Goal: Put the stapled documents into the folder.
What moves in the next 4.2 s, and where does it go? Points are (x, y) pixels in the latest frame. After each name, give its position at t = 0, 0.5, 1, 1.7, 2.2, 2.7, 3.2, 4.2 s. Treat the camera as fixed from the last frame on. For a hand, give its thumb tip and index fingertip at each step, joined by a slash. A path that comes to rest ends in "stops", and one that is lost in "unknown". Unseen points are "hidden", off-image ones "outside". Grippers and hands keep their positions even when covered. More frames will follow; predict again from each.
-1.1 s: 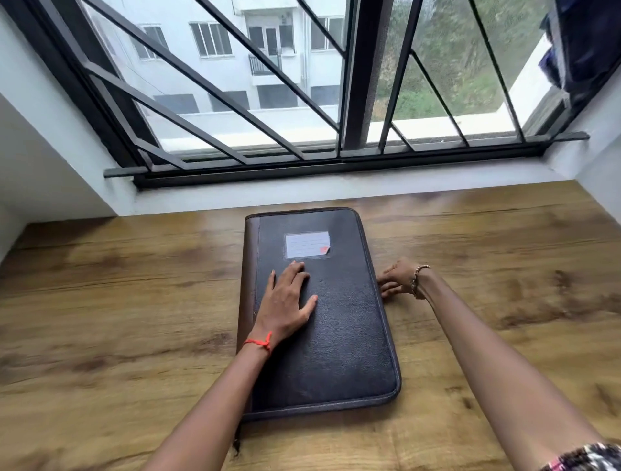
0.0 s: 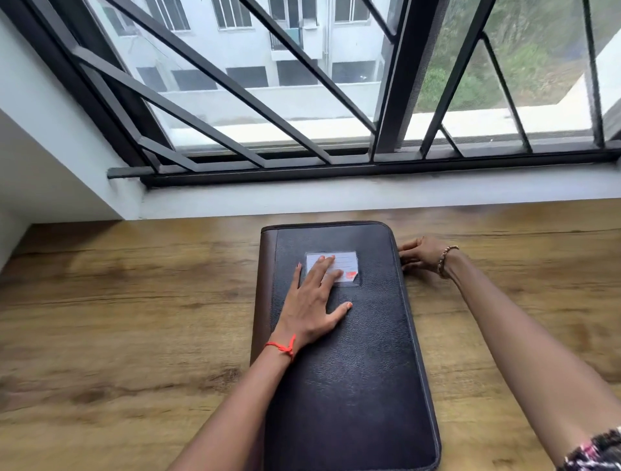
black zippered document folder: (340, 340) (339, 332) (341, 329) (342, 327) (344, 327) (334, 333) (330, 349) (330, 349)
left hand: (350, 301)/(341, 267) (350, 299)/(340, 269) (334, 286)/(323, 258) (334, 287)/(323, 258) (334, 289)/(323, 260) (319, 279)/(311, 257) (337, 407)/(317, 367) (510, 436)/(471, 367)
right hand: (396, 260)/(389, 258) (388, 234)/(385, 235) (369, 221)/(362, 224) (326, 222)/(319, 226) (274, 227)/(267, 228) (284, 232)/(287, 219) (339, 383)/(361, 346) (499, 399)/(513, 363)

